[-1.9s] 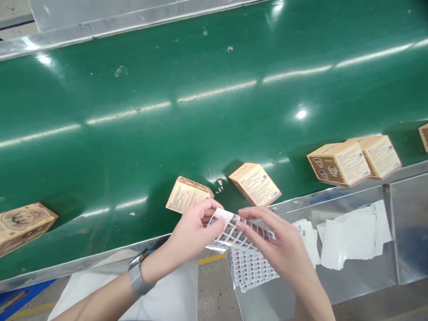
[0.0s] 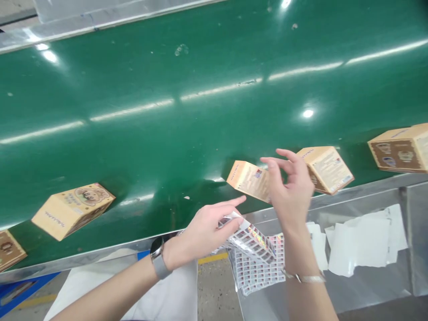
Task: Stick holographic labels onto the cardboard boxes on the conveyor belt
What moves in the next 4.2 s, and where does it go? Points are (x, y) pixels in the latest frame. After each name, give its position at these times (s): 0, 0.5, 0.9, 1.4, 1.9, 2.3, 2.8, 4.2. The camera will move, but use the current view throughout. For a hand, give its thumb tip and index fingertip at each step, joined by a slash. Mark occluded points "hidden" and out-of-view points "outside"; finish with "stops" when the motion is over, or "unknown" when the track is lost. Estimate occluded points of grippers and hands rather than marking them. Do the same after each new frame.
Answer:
holographic label sheet: (246, 236) (91, 274) outside outside outside outside outside outside
tan and brown cardboard box: (74, 210) (74, 210) (74, 210) (48, 241) (3, 237) (7, 230) (12, 227) (32, 229)
left hand: (240, 219)/(243, 231) (93, 260)/(98, 269) outside/(2, 298) outside outside outside outside outside
right hand: (271, 163)/(276, 154) (88, 265)/(89, 267) outside (41, 256)/(48, 209) outside/(18, 240) outside outside outside

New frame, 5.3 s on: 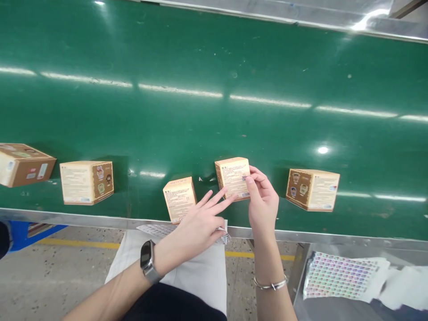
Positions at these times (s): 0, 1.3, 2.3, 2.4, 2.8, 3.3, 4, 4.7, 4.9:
holographic label sheet: (194, 234) (118, 252) (162, 271) (170, 255) (173, 250) (173, 251) (105, 250) (94, 250) (105, 245)
tan and brown cardboard box: (233, 178) (227, 194) stops
tan and brown cardboard box: (181, 199) (181, 199) (175, 218) (179, 215) (178, 218) (175, 221) (130, 246) stops
tan and brown cardboard box: (87, 182) (87, 182) (87, 182) (87, 182) (87, 182) (87, 182) (87, 182) (87, 182) (121, 200)
left hand: (222, 229)/(221, 236) (120, 255)/(117, 254) (160, 258)/(158, 259) (170, 245)/(167, 247) (174, 241)/(172, 241) (175, 242)/(172, 241) (114, 230)/(112, 237) (94, 237)/(90, 240) (107, 233)/(104, 236)
right hand: (248, 176)/(244, 181) (143, 251)/(147, 258) (186, 224)/(194, 207) (185, 216)/(193, 202) (188, 212)/(194, 204) (195, 209)/(213, 203) (119, 237)/(108, 232) (118, 215)/(126, 213) (120, 205)/(139, 196)

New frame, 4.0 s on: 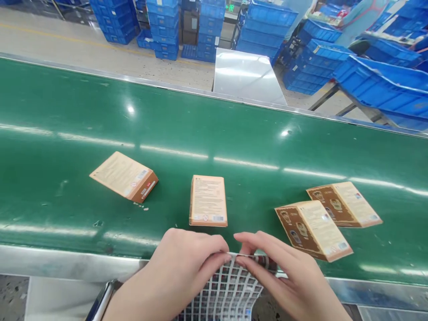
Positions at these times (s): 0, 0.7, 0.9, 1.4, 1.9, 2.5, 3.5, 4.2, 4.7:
holographic label sheet: (224, 288) (207, 290) (203, 292) (225, 293) (179, 286) (108, 275) (149, 256) (149, 266) hidden
tan and brown cardboard box: (208, 201) (208, 201) (215, 202) (231, 202) (237, 202) stops
tan and brown cardboard box: (124, 177) (124, 177) (124, 177) (124, 177) (179, 181) (125, 189) (115, 197) (102, 199) outside
left hand: (222, 252)/(219, 269) (199, 265)/(188, 277) (202, 268)/(194, 277) (220, 272)/(212, 277) (183, 297)/(179, 301) (117, 252)/(110, 271) (147, 242)/(149, 246) (154, 245)/(158, 242) unknown
right hand: (243, 256)/(235, 241) (249, 210)/(248, 212) (243, 200)/(242, 201) (253, 199)/(259, 205) (196, 202)/(207, 173) (131, 243)/(125, 231) (162, 176)/(171, 181) (168, 181)/(185, 178) (127, 193)/(139, 174)

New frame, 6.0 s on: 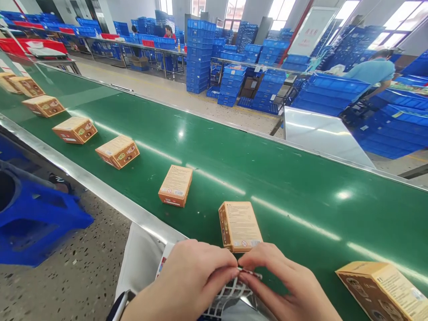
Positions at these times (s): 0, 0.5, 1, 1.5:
holographic label sheet: (226, 292) (232, 285) (219, 280) (232, 288)
tan and brown cardboard box: (240, 226) (240, 226) (273, 246) (285, 254)
left hand: (231, 267)/(230, 280) (233, 263)/(231, 278) (267, 310)/(257, 315) (284, 319)/outside
right hand: (245, 269)/(241, 274) (267, 286)/(252, 281) (289, 234)/(283, 241) (299, 237)/(306, 238)

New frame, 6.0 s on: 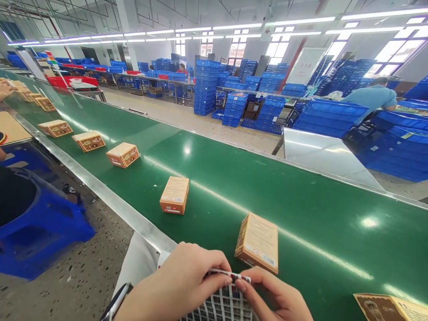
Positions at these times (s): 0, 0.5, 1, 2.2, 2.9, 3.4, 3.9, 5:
holographic label sheet: (219, 300) (219, 301) (230, 310) outside outside outside outside outside
tan and brown cardboard box: (257, 242) (257, 242) (257, 242) (358, 291) outside stops
tan and brown cardboard box: (175, 194) (175, 194) (175, 194) (175, 194) (175, 194) (175, 194) (175, 194) (318, 271)
left hand: (227, 278)/(229, 289) (228, 277)/(229, 290) (234, 284)/(233, 302) outside outside outside (272, 319)/outside outside

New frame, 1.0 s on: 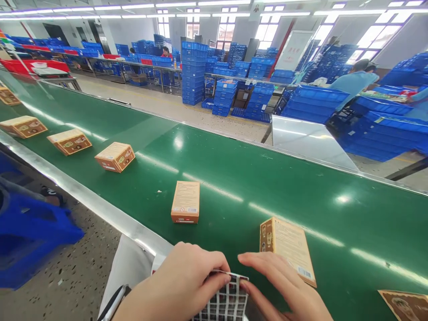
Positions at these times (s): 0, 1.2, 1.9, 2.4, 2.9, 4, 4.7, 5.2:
holographic label sheet: (221, 299) outside outside outside outside outside outside (218, 315)
tan and brown cardboard box: (288, 250) (339, 269) outside stops
tan and brown cardboard box: (186, 202) (186, 202) (186, 202) (186, 202) (186, 202) (300, 258) (377, 299) (377, 299)
left hand: (224, 274)/(224, 291) outside (283, 308)/outside (262, 320)/(260, 316) (260, 301)/(248, 312) outside (252, 315)/(249, 304) (234, 287)/(229, 303)
right hand: (247, 278)/(238, 272) (352, 262)/(339, 262) (338, 284)/(326, 275) (299, 310)/(277, 305) (300, 294)/(296, 303) (320, 249)/(321, 254) (260, 294)/(251, 278) (253, 280)/(245, 287)

